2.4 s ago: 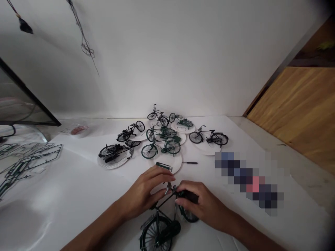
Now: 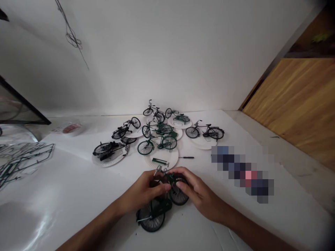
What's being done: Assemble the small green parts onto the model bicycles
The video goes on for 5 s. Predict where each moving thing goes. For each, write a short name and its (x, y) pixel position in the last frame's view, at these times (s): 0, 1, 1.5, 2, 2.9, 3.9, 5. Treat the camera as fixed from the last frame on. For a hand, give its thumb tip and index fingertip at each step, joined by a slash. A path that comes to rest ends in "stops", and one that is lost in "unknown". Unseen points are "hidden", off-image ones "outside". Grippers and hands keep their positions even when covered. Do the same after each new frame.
green model bicycle: (163, 199) (156, 198) (155, 196) (152, 197) (150, 202) (149, 206) (148, 205)
small black-handled screwdriver: (187, 158) (187, 158) (187, 158) (187, 158) (177, 174) (173, 178) (171, 178)
left hand: (171, 184)/(169, 183) (164, 181)/(163, 188) (163, 180)/(159, 190) (162, 179)/(163, 181) (162, 187)/(159, 192) (162, 191)/(158, 197) (162, 190)/(158, 195)
right hand: (179, 180)/(171, 172) (177, 179)/(181, 180) (173, 190)/(174, 182) (190, 161)/(185, 155) (182, 168)/(183, 170) (176, 170)/(176, 173) (174, 171)/(177, 175)

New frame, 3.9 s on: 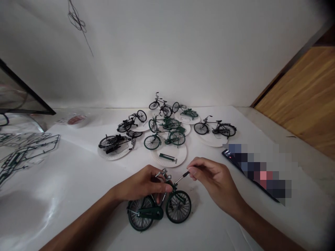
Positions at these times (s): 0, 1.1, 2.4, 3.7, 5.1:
right hand: (188, 168)/(188, 171) (186, 169)/(188, 173) (189, 164)/(189, 159) (188, 162)/(187, 156) (183, 167)/(177, 163)

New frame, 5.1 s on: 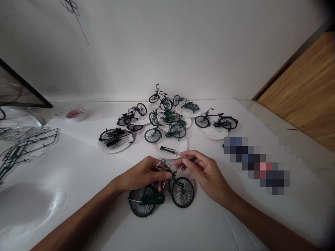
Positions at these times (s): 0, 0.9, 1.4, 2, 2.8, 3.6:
green model bicycle: (161, 190) (164, 194) (165, 194) (170, 193) (170, 193) (185, 202)
small black-handled screwdriver: (183, 166) (187, 167) (194, 160) (223, 168) (209, 163) (209, 163)
left hand: (174, 176)/(167, 181) (176, 175)/(168, 187) (175, 175)/(165, 188) (178, 173)/(169, 183) (175, 169)/(165, 180) (196, 167)/(185, 178)
right hand: (184, 159)/(179, 155) (177, 174)/(177, 173) (182, 166)/(183, 164) (208, 170)/(209, 170) (242, 237)/(231, 205) (199, 173)/(191, 176)

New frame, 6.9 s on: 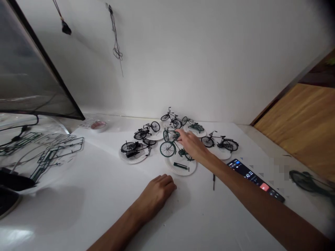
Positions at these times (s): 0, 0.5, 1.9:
green model bicycle: (177, 148) (195, 194) (196, 210)
right hand: (178, 140)/(174, 131) (205, 182)/(200, 171) (198, 183)/(188, 180)

